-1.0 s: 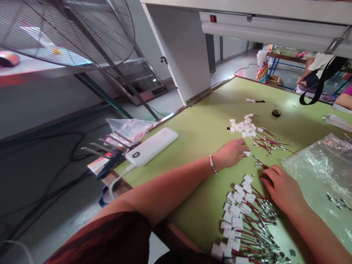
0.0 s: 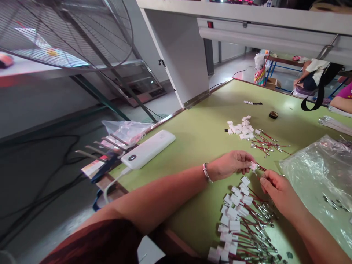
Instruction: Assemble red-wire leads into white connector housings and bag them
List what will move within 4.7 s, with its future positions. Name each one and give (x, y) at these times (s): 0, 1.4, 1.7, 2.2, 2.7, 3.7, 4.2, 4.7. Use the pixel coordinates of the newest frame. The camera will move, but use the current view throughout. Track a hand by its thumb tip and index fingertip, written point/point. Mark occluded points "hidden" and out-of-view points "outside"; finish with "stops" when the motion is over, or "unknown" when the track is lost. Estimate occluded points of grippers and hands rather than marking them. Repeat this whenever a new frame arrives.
white connector housing: (253, 166) (245, 180) (244, 181) (244, 181) (244, 181) (244, 181) hidden hidden
white connector housing: hidden hidden (235, 143) (244, 152) (249, 158) (255, 170) (248, 180) (245, 181)
red wire lead: (260, 175) (254, 188) hidden hidden hidden hidden hidden hidden
red wire lead: hidden hidden (259, 168) (260, 164) (258, 169) (261, 172) (257, 185) hidden
left hand: (254, 165)/(254, 165) (230, 136)/(235, 132) (236, 146)/(237, 142) (246, 152)/(246, 151) (252, 157)/(253, 157) (260, 171)/(257, 169) (238, 141)/(245, 135) (232, 136)/(234, 136)
right hand: (261, 178)/(265, 188) (256, 183)/(257, 190) (266, 170)/(265, 172) (264, 175)/(263, 177) (260, 175)/(261, 185) (260, 178)/(263, 190) (256, 186)/(260, 197) (266, 169)/(265, 173)

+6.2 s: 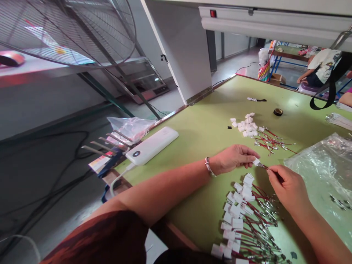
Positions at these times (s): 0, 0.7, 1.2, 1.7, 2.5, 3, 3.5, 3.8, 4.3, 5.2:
white connector housing: (256, 161) (258, 168) (259, 171) (250, 178) (250, 178) (250, 178) (250, 178) hidden hidden hidden
white connector housing: hidden hidden hidden hidden (247, 146) (258, 158) (257, 164) (259, 163) (254, 168) (253, 166)
red wire lead: hidden hidden hidden (265, 165) (264, 167) (265, 167) (262, 170) (263, 168) (263, 172) (261, 179)
left hand: (258, 160)/(258, 159) (260, 170)/(260, 168) (264, 175)/(261, 172) (243, 141)/(247, 138) (248, 148)/(251, 146) (257, 158)/(260, 156) (262, 168)/(264, 164) (264, 163)/(263, 163) (255, 142)/(258, 142) (240, 155)/(241, 153)
right hand: (270, 172)/(268, 175) (266, 173)/(266, 177) (266, 173)/(265, 179) (270, 171)/(267, 171) (270, 170)/(269, 173) (269, 172)/(266, 174) (264, 174)/(264, 178) (266, 171)/(265, 178) (262, 176)/(263, 184) (271, 170)/(270, 172)

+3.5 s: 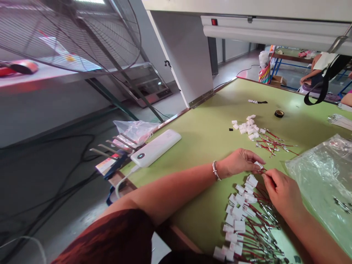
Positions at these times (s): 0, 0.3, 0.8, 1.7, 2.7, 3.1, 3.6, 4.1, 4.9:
white connector housing: hidden hidden hidden (239, 152) (257, 162) (258, 165) (263, 168) (249, 174) (249, 174)
red wire lead: (263, 172) (265, 169) (264, 174) (263, 181) hidden hidden hidden hidden hidden
red wire lead: hidden hidden hidden (270, 167) (265, 171) (265, 172) (267, 172) (264, 177) (260, 185)
left hand: (263, 170)/(265, 166) (265, 165)/(264, 164) (256, 144)/(259, 144) (241, 157)/(242, 155) (260, 161)/(262, 162) (262, 165)/(263, 164) (265, 166)/(267, 167) (236, 135)/(239, 134) (232, 136)/(236, 135)
right hand: (266, 175)/(266, 180) (267, 173)/(267, 179) (263, 178)/(265, 185) (273, 172)/(272, 174) (269, 176)/(266, 180) (268, 175)/(266, 181) (267, 174)/(266, 179) (260, 181)/(257, 186) unknown

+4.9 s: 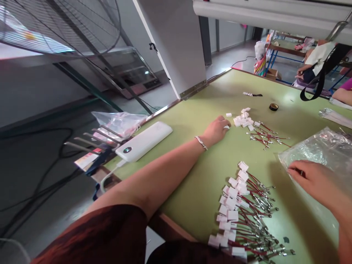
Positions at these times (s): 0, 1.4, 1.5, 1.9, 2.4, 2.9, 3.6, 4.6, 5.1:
red wire lead: hidden hidden hidden hidden (267, 136) (277, 150) (276, 152) (256, 168) (256, 168)
red wire lead: hidden hidden hidden hidden hidden hidden hidden (265, 142) (272, 148)
left hand: (226, 128)/(230, 128) (261, 139)/(259, 142) (262, 138)/(260, 140) (262, 136)/(262, 138) (266, 139)/(267, 142) (270, 151)/(273, 155) (273, 154)/(272, 158) (265, 144)/(263, 148) (272, 148)/(265, 154)

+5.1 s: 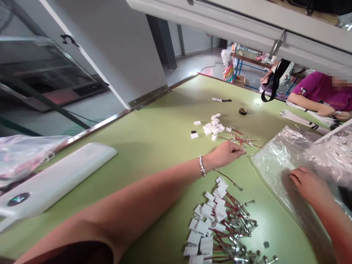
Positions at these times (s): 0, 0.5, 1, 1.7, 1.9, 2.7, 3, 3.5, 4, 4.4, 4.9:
red wire lead: (244, 153) (246, 156) (246, 157) (246, 167) (246, 163) (229, 178) stops
red wire lead: hidden hidden hidden hidden hidden hidden (239, 145) (243, 151) (248, 159) (249, 160) (246, 154)
left hand: (244, 153)/(238, 159) (247, 157)/(248, 163) (245, 159)/(245, 166) (240, 167)/(241, 172) unknown
right hand: (291, 175)/(291, 179) (258, 156)/(256, 157) (253, 158)/(252, 161) (251, 166)/(254, 175) (249, 165)/(251, 174) (300, 179)/(303, 180) (286, 173)/(291, 177) (260, 162)/(258, 164) (256, 164)/(253, 165) (256, 164)/(252, 168) (250, 160)/(249, 160)

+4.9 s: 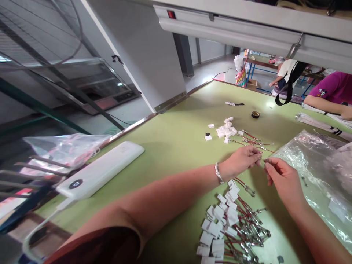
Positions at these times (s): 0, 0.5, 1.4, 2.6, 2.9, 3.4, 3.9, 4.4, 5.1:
red wire lead: (261, 158) (262, 162) (248, 168) (241, 171) (239, 171) (239, 171) (239, 171) hidden hidden
red wire lead: hidden hidden hidden (264, 168) (253, 162) (242, 168) (242, 168) (242, 168) (251, 164)
left hand: (263, 155)/(261, 157) (260, 161)/(262, 160) (254, 148)/(249, 147) (249, 170)/(254, 173) (242, 128)/(243, 133) (241, 144)/(240, 145) (246, 133)/(248, 137) (241, 136)/(247, 135) (231, 141)/(226, 140)
right hand: (264, 165)/(263, 165) (267, 168)/(261, 168) (267, 171)/(264, 168) (264, 170)/(269, 180) (263, 170)/(262, 172) (273, 165)/(271, 166) (287, 172)/(287, 175) (244, 181)/(240, 171) (257, 170)/(256, 170)

